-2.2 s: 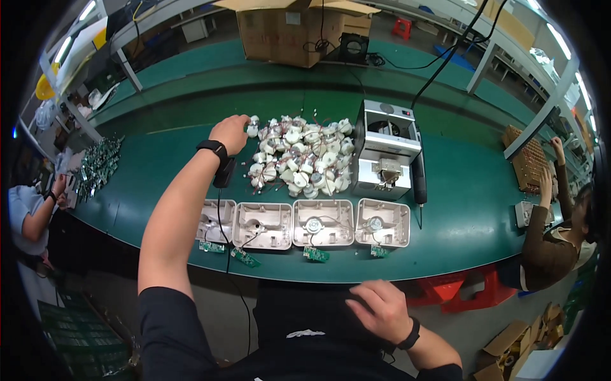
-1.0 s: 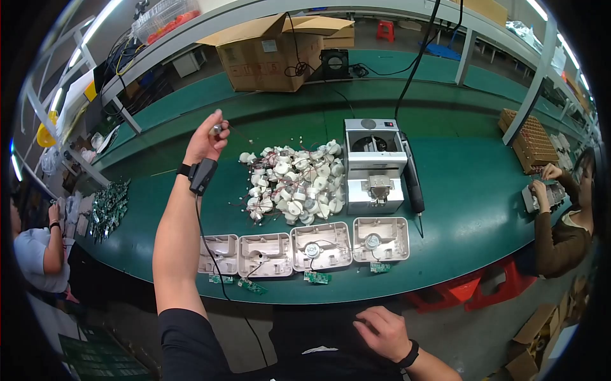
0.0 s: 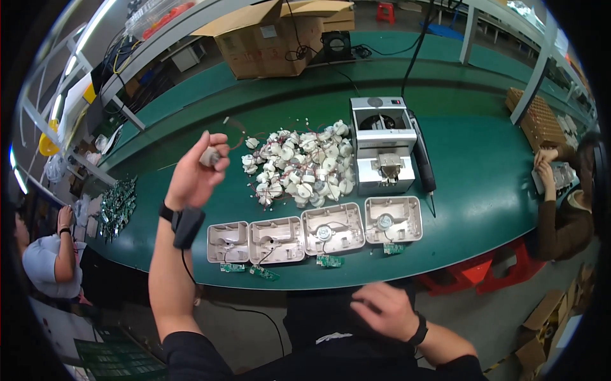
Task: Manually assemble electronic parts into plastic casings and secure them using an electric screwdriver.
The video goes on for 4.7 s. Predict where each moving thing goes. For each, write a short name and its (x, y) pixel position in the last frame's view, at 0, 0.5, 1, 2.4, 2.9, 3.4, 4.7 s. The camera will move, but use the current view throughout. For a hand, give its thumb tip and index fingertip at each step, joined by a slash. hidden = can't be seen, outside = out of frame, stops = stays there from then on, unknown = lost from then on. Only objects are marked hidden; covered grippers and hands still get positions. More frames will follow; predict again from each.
small white motor with wires: (209, 157) (312, 270) (290, 242) (278, 243) stops
small white motor with wires: (252, 143) (252, 143) (252, 143) (252, 144) (207, 141) (299, 256) (220, 250)
left hand: (212, 141)/(226, 137) (292, 251)/(313, 233) (313, 280)/(291, 255) (249, 148)/(253, 136) (203, 134)/(210, 131) (292, 249)/(303, 236) (222, 259)/(217, 245)
right hand: (355, 305)/(358, 297) (314, 282)/(311, 262) (281, 255)/(282, 241) (381, 304)/(385, 296) (378, 289)/(382, 280) (305, 266)/(304, 248) (360, 297)/(361, 290)

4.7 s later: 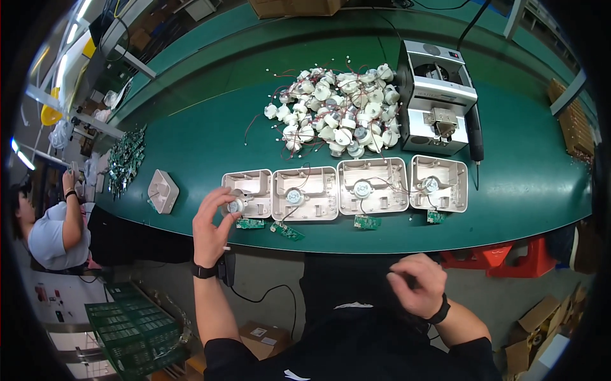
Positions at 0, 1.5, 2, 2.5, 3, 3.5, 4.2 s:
small white motor with wires: (235, 205) (251, 199) (263, 196) (261, 198) (262, 197) (276, 194) (277, 191)
white plastic casing with circuit board: (247, 194) (257, 194) (269, 192) (265, 193) (265, 194) (282, 190) (285, 188)
white plastic casing with circuit board: (305, 193) (305, 193) (305, 193) (305, 193) (305, 193) (347, 193) (348, 192)
white plastic casing with circuit board: (372, 186) (372, 186) (372, 186) (372, 186) (372, 186) (424, 182) (429, 180)
white plastic casing with circuit board: (438, 184) (438, 184) (438, 184) (438, 184) (438, 184) (476, 177) (480, 175)
black electric screwdriver: (475, 131) (524, 153) (505, 82) (540, 160) (519, 161) (544, 111) (539, 167)
left hand: (236, 214)/(232, 198) (237, 195)/(229, 181) (252, 191)/(243, 176) (249, 191)/(240, 177) (249, 193)/(240, 179) (266, 189)/(256, 172) (272, 191)/(258, 172)
right hand: (391, 274)/(395, 267) (517, 132)/(516, 134) (488, 54)/(487, 57) (533, 139)/(532, 132) (505, 145)/(507, 143) (519, 83)/(519, 81) (529, 141)/(530, 135)

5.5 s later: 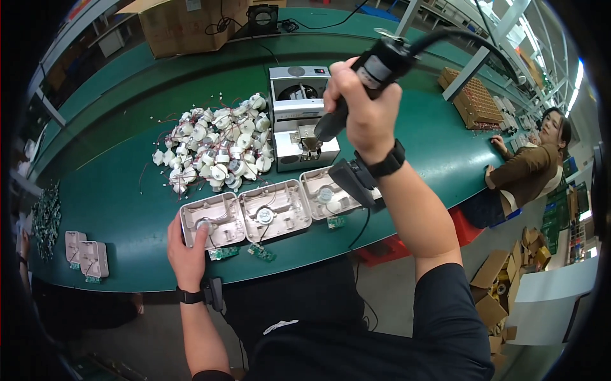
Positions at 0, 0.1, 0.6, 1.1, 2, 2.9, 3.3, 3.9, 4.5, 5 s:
small white motor with wires: (204, 227) (204, 228) (202, 227) (202, 227) (225, 222) (229, 221) (234, 219) (238, 219) (241, 219) (244, 217)
white plastic casing with circuit board: (213, 222) (212, 223) (210, 222) (211, 223) (232, 218) (238, 216) (244, 215) (247, 215) (249, 214) (254, 213)
white plastic casing with circuit board: (275, 211) (274, 210) (291, 205) stops
white plastic casing with circuit board: (376, 189) (379, 186) (394, 174) stops
black electric screwdriver: (361, 90) (354, 87) (396, 158) (374, 149) (389, 150) (371, 104) (373, 131) (351, 168) (353, 90) (328, 168)
left hand: (199, 227)/(180, 212) (202, 226)/(181, 212) (200, 228)/(182, 214) (201, 228)/(181, 213) (222, 223)/(202, 205) (228, 222)/(206, 204) (234, 220)/(212, 203) (238, 220)/(214, 203) (240, 219)/(216, 201) (244, 219)/(220, 201)
right hand: (337, 70)/(338, 70) (331, 72)/(332, 72) (377, 142)/(380, 136) (350, 139)/(357, 135) (369, 131)/(371, 129) (343, 85)/(346, 84) (343, 114)/(347, 112) (321, 166)/(328, 158) (330, 73)/(336, 70) (291, 173)/(302, 159)

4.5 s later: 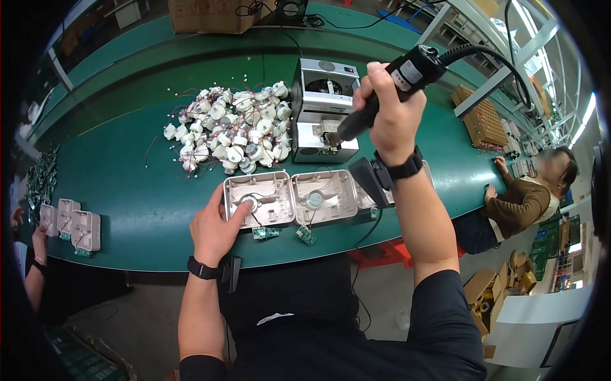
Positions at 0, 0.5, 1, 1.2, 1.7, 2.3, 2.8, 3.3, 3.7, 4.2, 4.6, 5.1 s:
small white motor with wires: (314, 200) (314, 200) (314, 200) (339, 200) (350, 198) (366, 195) hidden hidden hidden (442, 182) (467, 171) hidden
small white motor with wires: (249, 204) (253, 203) (254, 203) (274, 204) (298, 202) (303, 199) (322, 199) (323, 198) (324, 197) (350, 196) (405, 178) hidden
white plastic casing with circuit board: (259, 200) (263, 198) (266, 199) (287, 202) (310, 198) (315, 197) (330, 195) (322, 196) (343, 191) (404, 184) (440, 168) (467, 175)
white plastic casing with circuit board: (325, 196) (325, 196) (325, 196) (348, 196) (355, 204) (369, 191) (372, 193) (385, 188) (396, 183) (456, 178) (474, 168) (491, 176)
white plastic casing with circuit board: (368, 191) (368, 191) (368, 191) (368, 191) (368, 191) (368, 191) (368, 191) (368, 191) (432, 169) (484, 169) (493, 161) (505, 176)
white plastic casing with circuit board: (426, 175) (426, 175) (426, 175) (438, 176) (436, 178) (439, 179) (442, 179) (442, 179) (459, 167) (506, 165) (506, 160) (513, 177)
black electric screwdriver: (390, 92) (354, 164) (380, 149) (405, 97) (377, 159) (404, 134) (397, 138) (362, 166) (452, 195) (460, 226) (458, 244) (459, 248)
left hand: (249, 204)/(226, 183) (253, 204)/(230, 183) (257, 205)/(233, 185) (274, 208)/(248, 187) (301, 205)/(275, 181) (306, 203)/(278, 179) (326, 205)/(296, 179) (328, 205)/(300, 182) (328, 215)/(297, 172) (351, 226)/(325, 174) (405, 200)/(385, 157) (392, 210)/(381, 173)
right hand: (371, 73)/(375, 71) (317, 163)/(330, 152) (342, 144)/(352, 136) (378, 75)/(378, 79) (346, 150)/(351, 139) (373, 120)/(377, 110) (371, 121)/(373, 115) (325, 166)/(335, 154) (423, 187)/(421, 175) (428, 225)/(433, 226) (425, 243)/(433, 241) (440, 230)/(442, 228)

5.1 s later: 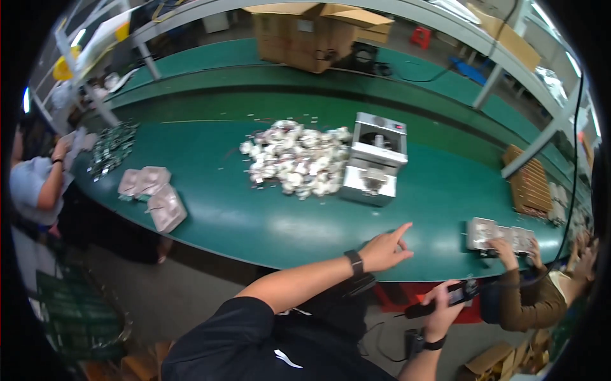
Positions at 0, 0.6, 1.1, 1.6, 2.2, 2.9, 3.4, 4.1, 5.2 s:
black electric screwdriver: (443, 299) (428, 177) (425, 180) (407, 181) stops
white plastic casing with circuit board: (167, 209) (164, 208) (168, 210) (183, 189) (184, 189) (315, 227) (379, 226) (349, 230) (349, 230)
white plastic casing with circuit board: (153, 181) (153, 181) (153, 181) (158, 180) (165, 188) (273, 220) (321, 216) (295, 220) (295, 220)
white plastic casing with circuit board: (130, 183) (130, 183) (130, 183) (130, 183) (142, 183) (216, 208) (253, 211) (255, 209) (245, 214)
white plastic casing with circuit board: hidden (112, 180) (112, 180) (112, 180) (122, 180) (179, 195) (195, 204) (200, 200) (200, 200)
left hand: (407, 256)/(407, 221) (157, 191)/(158, 180) (164, 196)/(162, 190) (170, 186)/(165, 186) (139, 178)/(130, 177) (203, 206)/(198, 194) (253, 214)/(241, 198) (247, 209)/(236, 194) (246, 214)/(235, 194)
right hand: (443, 284)/(446, 283) (436, 146)/(431, 160) (429, 174)/(432, 174) (436, 221)/(445, 214) (283, 260)/(286, 249) (338, 242)/(349, 228) (396, 233)/(399, 229) (376, 248)/(379, 241) (166, 370)/(131, 340)

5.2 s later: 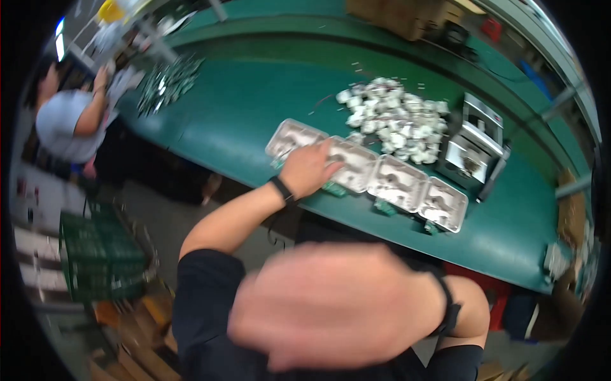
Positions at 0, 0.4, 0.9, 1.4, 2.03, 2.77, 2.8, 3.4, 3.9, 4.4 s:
bunch of small white motors: hidden hidden hidden (361, 104) (358, 80) (369, 96) (372, 100) (400, 211) (390, 234) (389, 232)
small white motor with wires: hidden hidden hidden hidden hidden (442, 98) (449, 94) (418, 217) (404, 238) (410, 231)
left hand: (345, 164)/(335, 140) (345, 159)/(336, 134) (352, 116)/(359, 102) (355, 119)/(367, 104) (360, 87)/(363, 83) (364, 73)/(381, 76) (367, 78)/(384, 82) (412, 212)/(422, 205) (403, 227)/(415, 228) (402, 241)/(406, 236)
right hand: (286, 361)/(242, 328) (299, 268)/(279, 254) (358, 235)/(362, 224) (393, 243)/(399, 236) (421, 202)/(426, 192) (443, 115)/(442, 107) (449, 110)/(449, 100) (432, 207)/(416, 207) (422, 225)/(419, 221) (405, 246)/(411, 233)

